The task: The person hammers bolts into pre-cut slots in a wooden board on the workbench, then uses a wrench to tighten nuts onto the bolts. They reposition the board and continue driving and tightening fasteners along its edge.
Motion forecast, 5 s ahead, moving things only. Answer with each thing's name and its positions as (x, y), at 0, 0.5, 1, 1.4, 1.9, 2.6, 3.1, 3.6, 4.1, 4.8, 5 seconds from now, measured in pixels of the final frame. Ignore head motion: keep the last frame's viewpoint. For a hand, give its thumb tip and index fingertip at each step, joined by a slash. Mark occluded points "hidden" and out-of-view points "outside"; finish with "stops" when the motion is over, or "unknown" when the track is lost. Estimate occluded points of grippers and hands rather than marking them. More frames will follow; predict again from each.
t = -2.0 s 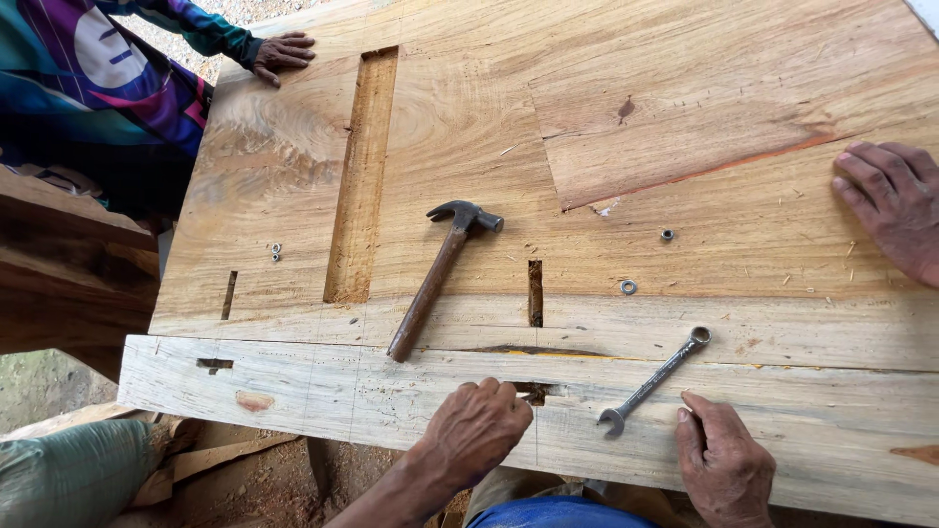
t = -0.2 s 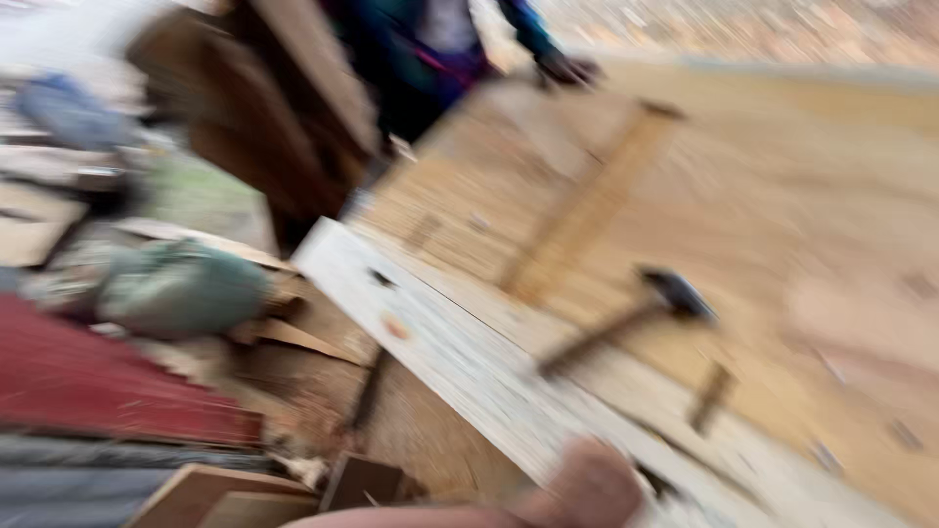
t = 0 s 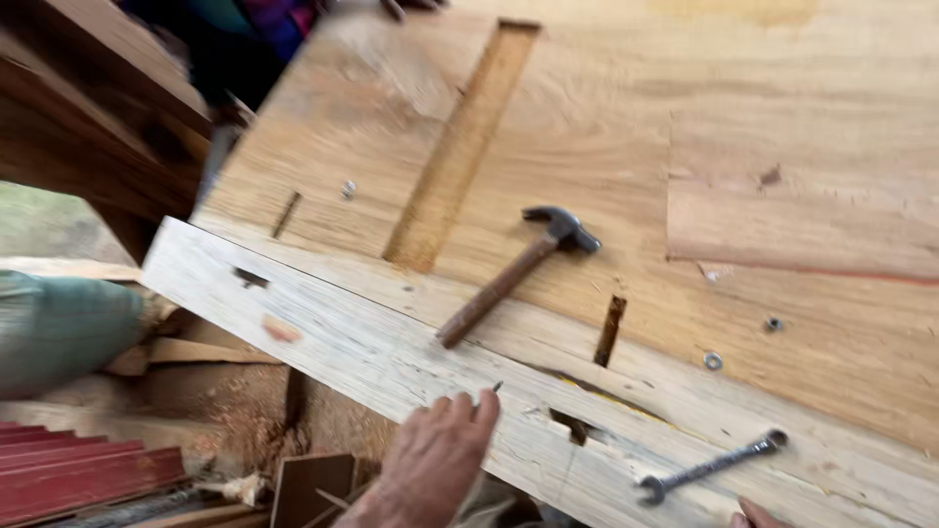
thin dark metal file: (487, 399) (455, 393) (443, 377) (441, 371) (428, 358) stops
flat metal washer: (713, 361) (713, 361) (713, 361) (713, 361) (715, 370) (580, 433) hidden hidden hidden hidden hidden
left hand: (469, 440)/(481, 403) (443, 433)/(439, 411) (447, 400)/(431, 375) (445, 397)/(435, 375) (433, 385)/(421, 362) (439, 383)/(420, 360) stops

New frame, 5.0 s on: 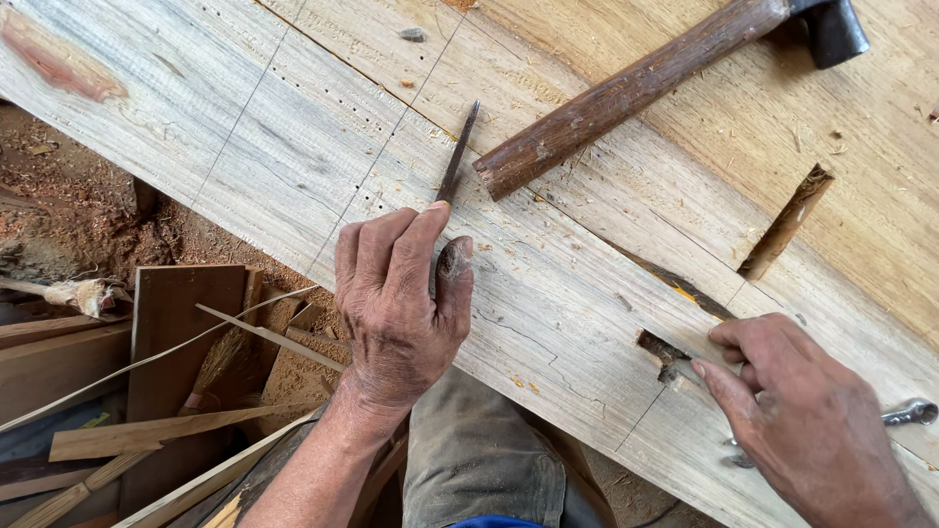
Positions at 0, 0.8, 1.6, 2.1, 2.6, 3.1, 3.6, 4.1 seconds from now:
thin dark metal file: (446, 191) (447, 191) (429, 211) (438, 209) (454, 194) stops
small metal hex nut: outside outside outside hidden hidden hidden hidden (631, 393)
left hand: (464, 246)/(441, 204) (468, 246)/(442, 206) (428, 260)/(383, 226) (441, 263)/(393, 214) (501, 301)/(480, 253) (584, 260)/(589, 213) (611, 367)/(619, 348) (636, 407)/(647, 392)
right hand: (701, 377)/(724, 359) (720, 393)/(680, 367) outside (934, 315)/outside (663, 405)/(668, 396) (662, 417)/(670, 404) (656, 409)/(662, 395) (631, 411)/(631, 396)

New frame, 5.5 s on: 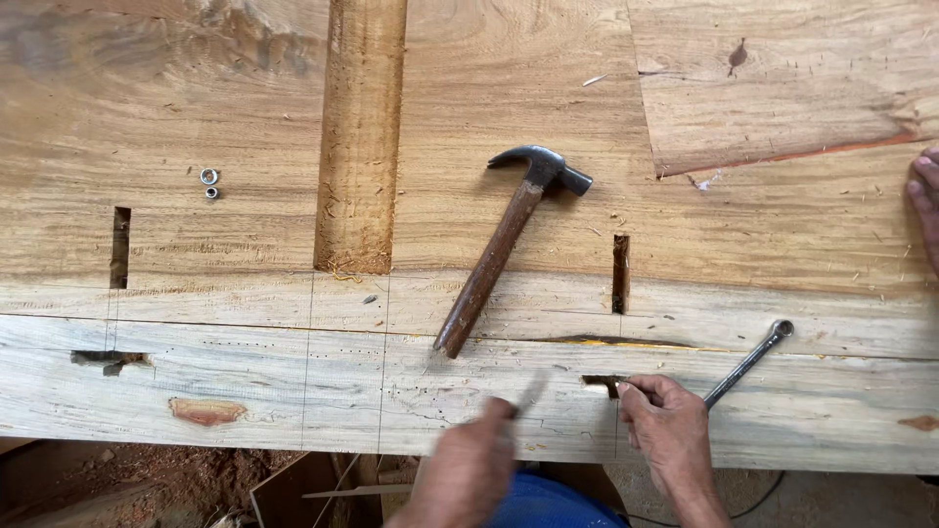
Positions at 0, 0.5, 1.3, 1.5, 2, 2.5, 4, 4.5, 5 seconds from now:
thin dark metal file: (521, 406) (602, 420) (617, 408) stops
left hand: (500, 429)/(505, 427) (604, 455)/(585, 441) (623, 429)/(620, 432) (621, 422)/(626, 431) (613, 416)/(619, 427) stops
right hand: (622, 387)/(620, 386) (623, 395)/(628, 396) (638, 403)/(634, 387) (636, 407)/(633, 384) (629, 407)/(621, 378) (633, 423)/(608, 380) (635, 415)/(617, 373) stops

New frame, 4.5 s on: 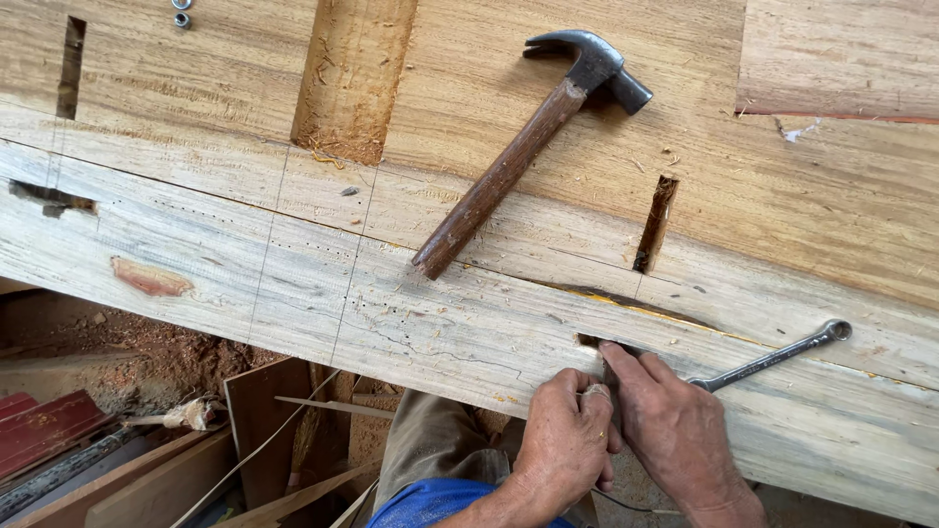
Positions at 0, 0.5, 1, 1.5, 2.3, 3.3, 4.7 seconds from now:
claw hammer with wooden handle: (518, 153) (518, 153) (518, 153) (518, 153) (518, 153) (518, 153) (574, 142)
silver combination wrench: (761, 362) (761, 362) (761, 362) (761, 362) (761, 362) (761, 362) (712, 292)
thin dark metal file: (607, 381) (606, 380) (605, 379) (608, 376) (610, 380) (412, 306) (389, 260)
left hand: (605, 387)/(607, 398) (606, 387)/(607, 396) (604, 388)/(607, 397) (603, 386)/(604, 393) (605, 388)/(604, 396) (387, 346)/(407, 301) (567, 202)/(547, 195)
right hand: (624, 396)/(612, 345) (629, 391)/(622, 348) (626, 382)/(619, 342) (622, 386)/(622, 347) (620, 391)/(611, 342) (771, 373)/(801, 377) (709, 290)/(702, 284)

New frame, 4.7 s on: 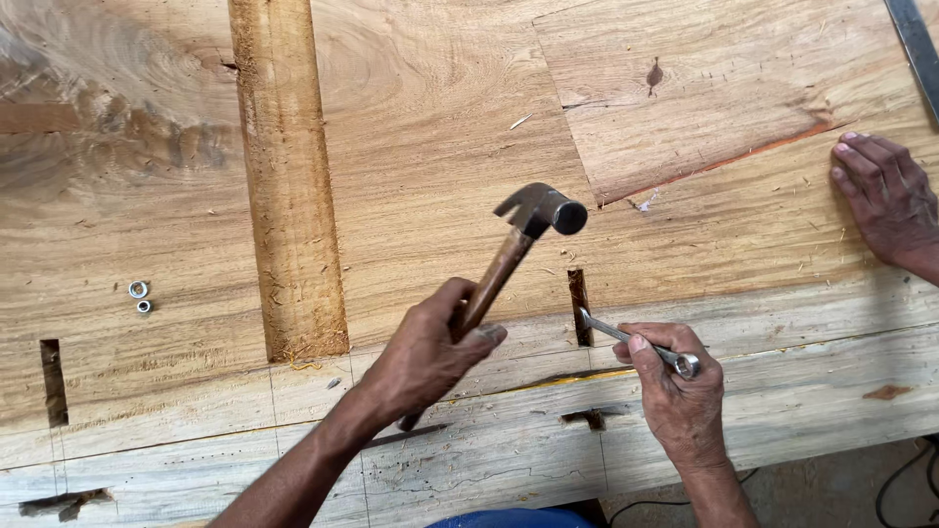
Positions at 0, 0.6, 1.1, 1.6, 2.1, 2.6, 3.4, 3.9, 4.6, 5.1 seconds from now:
claw hammer with wooden handle: (489, 286) (502, 255) (504, 280) (508, 262) (492, 281) (472, 261) (486, 273) stops
silver combination wrench: (637, 342) (638, 354) (642, 354) (638, 349) (693, 374) (646, 454) (687, 443) (679, 441) (679, 437) (685, 436)
left hand: (502, 329)/(486, 320) (532, 284)/(508, 270) (527, 275)/(513, 279) (526, 282)/(520, 272) (520, 305)/(503, 289) (510, 277)/(495, 272) (516, 293)/(494, 276) stops
right hand: (635, 341)/(628, 336) (639, 348)/(627, 344) (646, 342)/(631, 340) (644, 337)/(629, 337) (712, 369)/(693, 362) (622, 458)/(592, 412) (653, 443)/(613, 406) (642, 439)/(595, 406) (643, 442)/(595, 404) (653, 444)/(600, 401)

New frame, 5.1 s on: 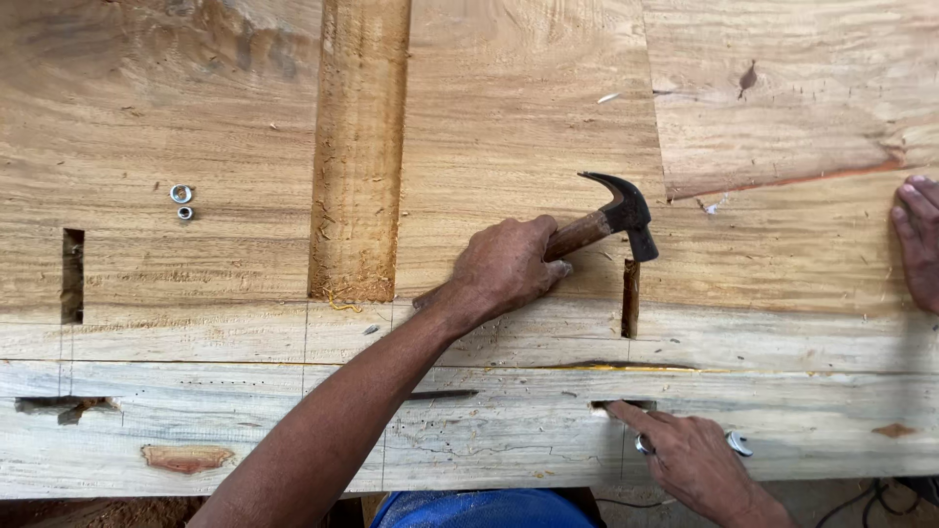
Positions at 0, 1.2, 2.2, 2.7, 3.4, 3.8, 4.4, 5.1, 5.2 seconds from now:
claw hammer with wooden handle: (540, 251) (540, 250) (540, 250) (538, 251) (539, 250) (537, 248) (562, 242) (558, 244) (558, 235)
silver combination wrench: (691, 444) (689, 447) (711, 454) (720, 456) (724, 457) (742, 387) (685, 338) stops
left hand: (568, 274)/(546, 253) (567, 274)/(542, 254) (567, 276)/(544, 252) (565, 277)/(541, 255) (565, 275)/(541, 258) (567, 275)/(541, 255) (587, 274)/(563, 255) (587, 272)/(569, 253) (588, 261)/(568, 246)
right hand: (659, 446)/(613, 397) (656, 456)/(613, 400) (682, 460)/(629, 399) (662, 449)/(625, 401) (676, 457)/(636, 401) (764, 383)/(720, 375) (713, 326)/(680, 324) (719, 327)/(681, 341) (718, 325)/(679, 339)

